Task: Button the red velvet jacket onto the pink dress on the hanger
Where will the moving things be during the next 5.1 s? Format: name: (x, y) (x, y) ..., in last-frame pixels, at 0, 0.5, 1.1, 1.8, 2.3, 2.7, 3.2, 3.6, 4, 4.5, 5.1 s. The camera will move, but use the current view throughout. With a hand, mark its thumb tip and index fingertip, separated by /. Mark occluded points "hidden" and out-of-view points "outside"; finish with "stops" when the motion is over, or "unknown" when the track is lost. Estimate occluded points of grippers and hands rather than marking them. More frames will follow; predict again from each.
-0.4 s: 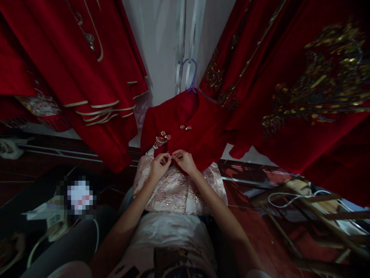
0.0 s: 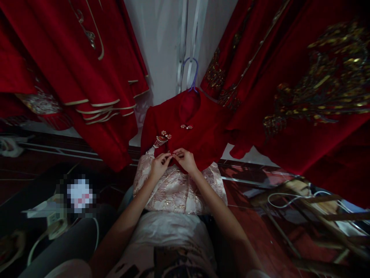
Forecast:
red velvet jacket: (186, 136) (185, 136) (185, 136) (185, 136) (186, 136) (187, 136) (190, 138) (192, 138) (191, 140) (189, 110) (187, 111)
left hand: (170, 158)/(171, 155) (170, 159)/(171, 156) (166, 157)/(166, 153) (170, 158)/(170, 157) (167, 143)/(168, 140) (168, 141)/(168, 140) (186, 132)/(187, 127) stops
right hand: (174, 155)/(174, 153) (174, 155)/(173, 154) (181, 148)/(179, 148) (174, 157)/(174, 155) (182, 165)/(181, 163) (181, 165)/(182, 163) (188, 175)/(186, 172) (187, 170)/(185, 168) (189, 130)/(190, 121) (206, 118)/(219, 112) (217, 104)/(226, 107)

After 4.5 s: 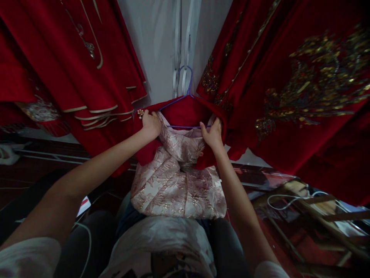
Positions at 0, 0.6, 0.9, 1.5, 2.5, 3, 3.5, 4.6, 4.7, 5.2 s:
red velvet jacket: (183, 115) (182, 117) (182, 122) (149, 149) stops
right hand: (201, 122)/(215, 115) (213, 108)/(221, 111) (225, 108)/(224, 119) (236, 121)/(233, 124) (236, 136)/(232, 139) unknown

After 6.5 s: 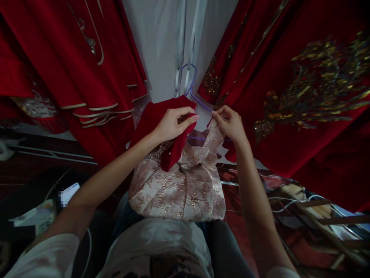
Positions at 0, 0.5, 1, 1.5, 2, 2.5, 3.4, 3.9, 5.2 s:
red velvet jacket: (162, 120) (167, 121) (174, 127) (178, 124) (181, 123) (179, 143) (181, 138) (181, 139) (183, 142)
pink brocade dress: (180, 179) (176, 197) stops
left hand: (197, 116)/(193, 119) (182, 133)/(176, 136) (181, 112)/(176, 99) (176, 111)/(174, 101) (174, 116)/(173, 104) (168, 115)/(171, 102) (170, 141)/(172, 128) (166, 139)/(167, 130) (177, 136)/(179, 133)
right hand: (212, 112)/(215, 117) (192, 122)/(192, 123) (197, 115)/(201, 107) (231, 112)/(232, 104) (226, 128)/(234, 127) (177, 131)/(184, 131) (184, 137)/(189, 134) (182, 138)/(186, 133) (179, 136)/(182, 133)

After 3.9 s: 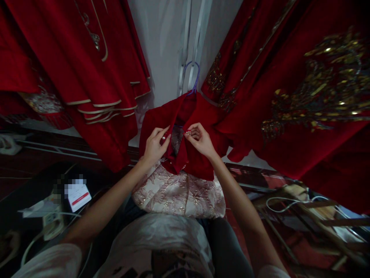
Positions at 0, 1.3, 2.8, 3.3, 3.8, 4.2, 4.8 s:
left hand: (169, 137)/(171, 127) (180, 133)/(182, 130) (180, 137)/(184, 135) (182, 146)/(181, 134) (176, 142)/(177, 141) (183, 157)/(186, 150) (165, 141)/(165, 141)
right hand: (186, 135)/(190, 131) (183, 133)/(186, 131) (182, 137)/(188, 133) (250, 116)/(252, 113) (181, 157)/(191, 145) (189, 156)/(190, 152) (179, 159)/(184, 155)

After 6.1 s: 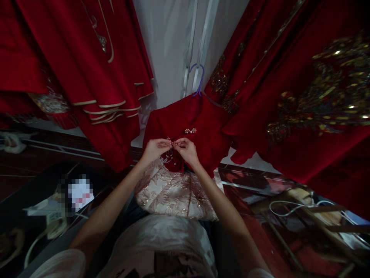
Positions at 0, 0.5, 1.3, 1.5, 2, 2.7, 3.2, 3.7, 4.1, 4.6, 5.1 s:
left hand: (172, 147)/(171, 143) (172, 145)/(171, 143) (176, 165)/(176, 161) (177, 163)/(177, 161) (176, 163)/(177, 161) (178, 164)/(177, 162) (177, 161)/(176, 160) (179, 163)/(177, 161) stops
right hand: (174, 145)/(176, 143) (175, 142)/(176, 141) (187, 161)/(185, 155) (186, 163)/(183, 159) (184, 165)/(182, 163) (178, 160)/(175, 158) (181, 159)/(178, 157) (181, 162)/(178, 160) stops

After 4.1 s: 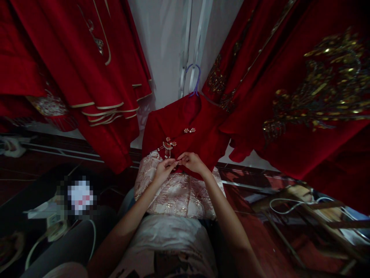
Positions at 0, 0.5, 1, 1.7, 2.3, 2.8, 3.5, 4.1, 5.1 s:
left hand: (178, 164)/(176, 161) (178, 164)/(177, 162) (176, 165)/(177, 162) (177, 166)/(178, 163) (176, 166)/(177, 163) (176, 164)/(174, 160) (179, 167)/(178, 164) (176, 153)/(175, 153) (174, 144)/(174, 142)
right hand: (180, 162)/(178, 161) (180, 160)/(178, 159) (179, 163)/(177, 159) (180, 161)/(178, 160) (179, 163)/(178, 159) (184, 154)/(183, 152) (181, 164)/(179, 162) (186, 170)/(183, 168) (190, 168)/(187, 167)

